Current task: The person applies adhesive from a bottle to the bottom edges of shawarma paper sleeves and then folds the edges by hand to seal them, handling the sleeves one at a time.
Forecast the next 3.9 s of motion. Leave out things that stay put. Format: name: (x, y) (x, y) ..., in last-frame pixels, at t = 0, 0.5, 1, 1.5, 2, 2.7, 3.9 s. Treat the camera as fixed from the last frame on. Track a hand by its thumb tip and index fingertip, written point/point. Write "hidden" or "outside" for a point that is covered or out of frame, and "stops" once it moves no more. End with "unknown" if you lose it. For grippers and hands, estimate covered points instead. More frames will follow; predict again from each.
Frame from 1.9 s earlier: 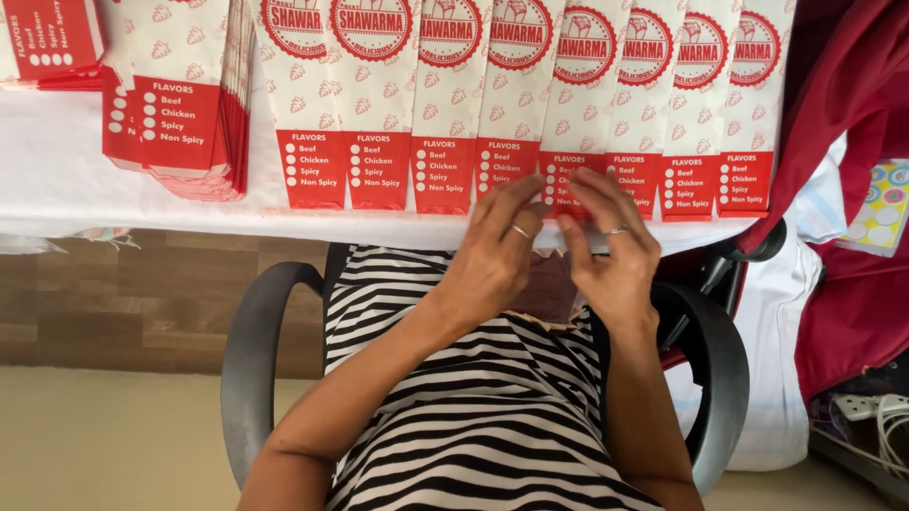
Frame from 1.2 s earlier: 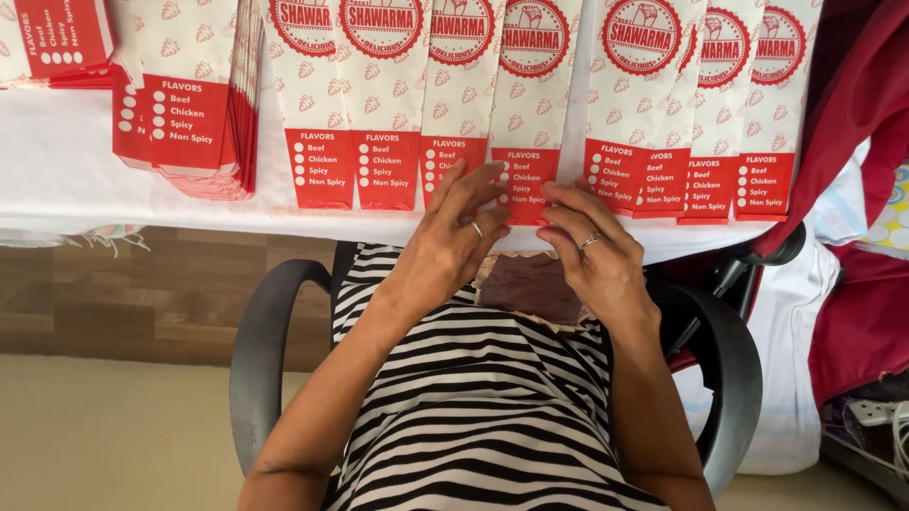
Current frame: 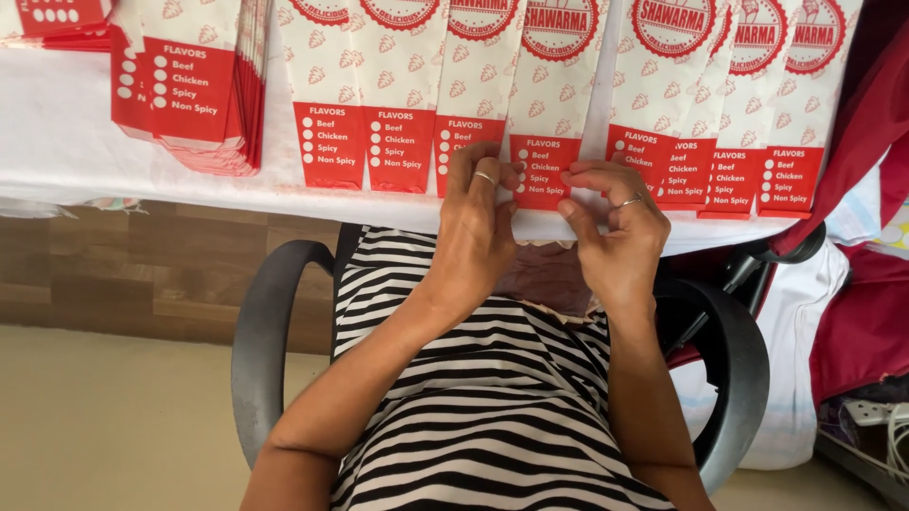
red and white shawarma sleeve: (477, 78) (477, 78) (477, 78) (474, 77) (482, 79) (492, 88) (493, 92)
red and white shawarma sleeve: (551, 95) (550, 93) (551, 95) (548, 95) (571, 93) stops
left hand: (509, 196)/(511, 184) (519, 195)/(516, 175) (540, 193)/(524, 161) (492, 203)/(489, 183) (499, 211)/(487, 169) (457, 208)/(463, 207) (458, 193)/(455, 177)
right hand: (557, 196)/(571, 181) (549, 196)/(569, 180) (559, 194)/(568, 178) (558, 194)/(558, 175) (505, 207)/(500, 182) (500, 211)/(500, 199) (503, 192)/(503, 176)

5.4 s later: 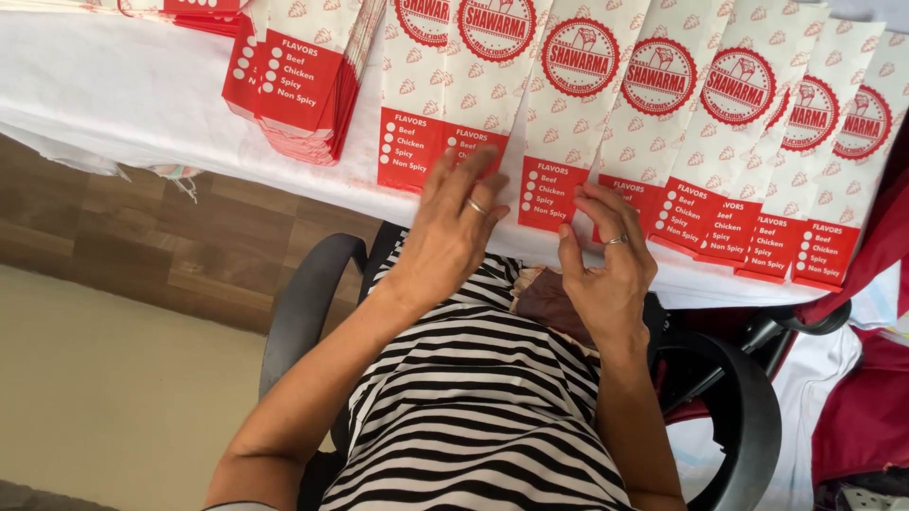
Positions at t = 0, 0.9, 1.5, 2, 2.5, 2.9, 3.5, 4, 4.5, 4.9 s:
red and white shawarma sleeve: (418, 77) (418, 77) (418, 77) (418, 77) (418, 77) (418, 77) (419, 71) (429, 81) (437, 86) (437, 86)
red and white shawarma sleeve: (486, 89) (525, 102) (522, 109) (523, 113) (525, 111) stops
red and white shawarma sleeve: (568, 121) (605, 122) stops
left hand: (512, 207)/(510, 180) (486, 221)/(494, 198) (482, 206)/(477, 202) (481, 203)/(469, 189) (496, 203)/(475, 176) (476, 198)/(475, 176) (388, 194)/(385, 165) (382, 196)/(386, 191) (391, 185)/(381, 185) (392, 188)/(374, 168)
right hand: (567, 221)/(577, 195) (509, 226)/(512, 205) (511, 213)/(517, 217) (500, 204)/(512, 195) (510, 213)/(511, 199) (500, 209)/(512, 199) (455, 204)/(448, 187) (417, 207)/(420, 197) (421, 190)/(431, 196) (407, 188)/(418, 175)

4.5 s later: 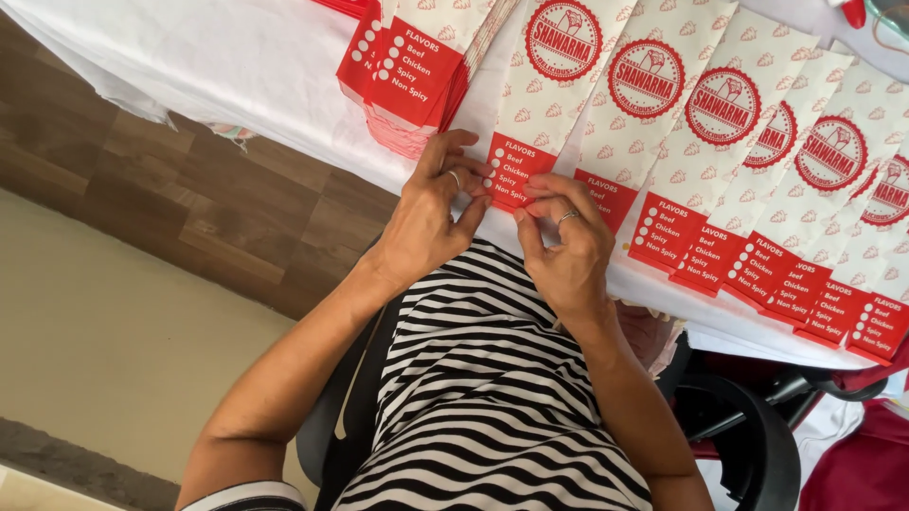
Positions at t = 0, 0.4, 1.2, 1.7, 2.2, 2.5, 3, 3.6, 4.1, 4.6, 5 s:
brownish cloth with cream edging: (642, 336) (642, 336) (642, 336) (642, 336) (642, 336) (642, 336) (629, 325) (645, 335) (633, 334) (676, 357) (680, 362)
left hand: (489, 194)/(479, 192) (488, 196)/(478, 175) (493, 189)/(471, 157) (511, 198)/(478, 153) (491, 187)/(483, 164) (526, 223)/(540, 215) (606, 332)/(606, 314) (623, 346)/(619, 338) (606, 336)/(598, 324) (646, 368)/(636, 356) (771, 283)/(808, 284)
right hand: (518, 204)/(527, 211) (504, 199)/(522, 189) (507, 198)/(522, 191) (518, 208)/(523, 194) (525, 207)/(532, 194) (588, 260)/(592, 238) (628, 342)/(644, 343) (632, 350)/(640, 341) (630, 339)/(646, 339) (748, 354)/(732, 359) (843, 325)/(854, 317)

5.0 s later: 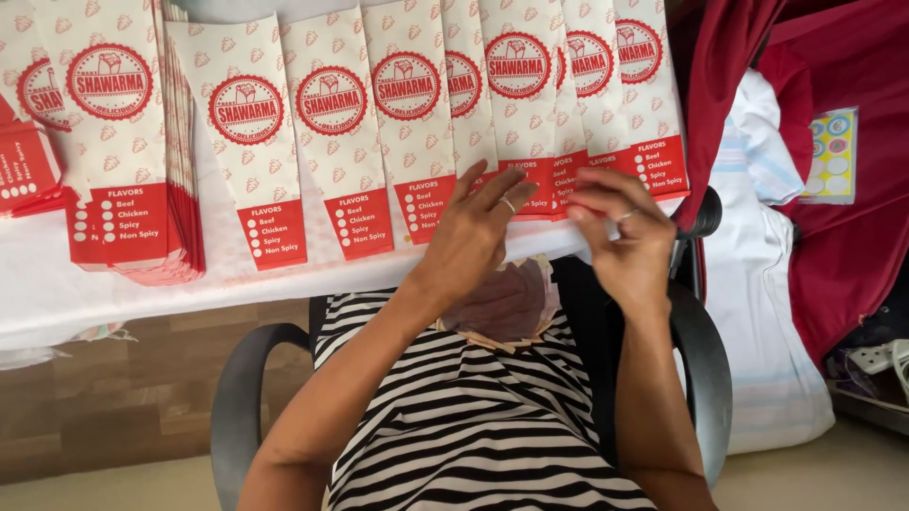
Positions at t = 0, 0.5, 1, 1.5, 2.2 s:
left hand: (510, 202)/(534, 185) (500, 209)/(505, 184) (484, 217)/(513, 189) (569, 209)/(568, 186) (539, 218)/(590, 178)
right hand: (570, 204)/(571, 193) (509, 214)/(516, 198) (534, 219)/(528, 198) (570, 206)/(575, 185) (633, 194)/(633, 174)

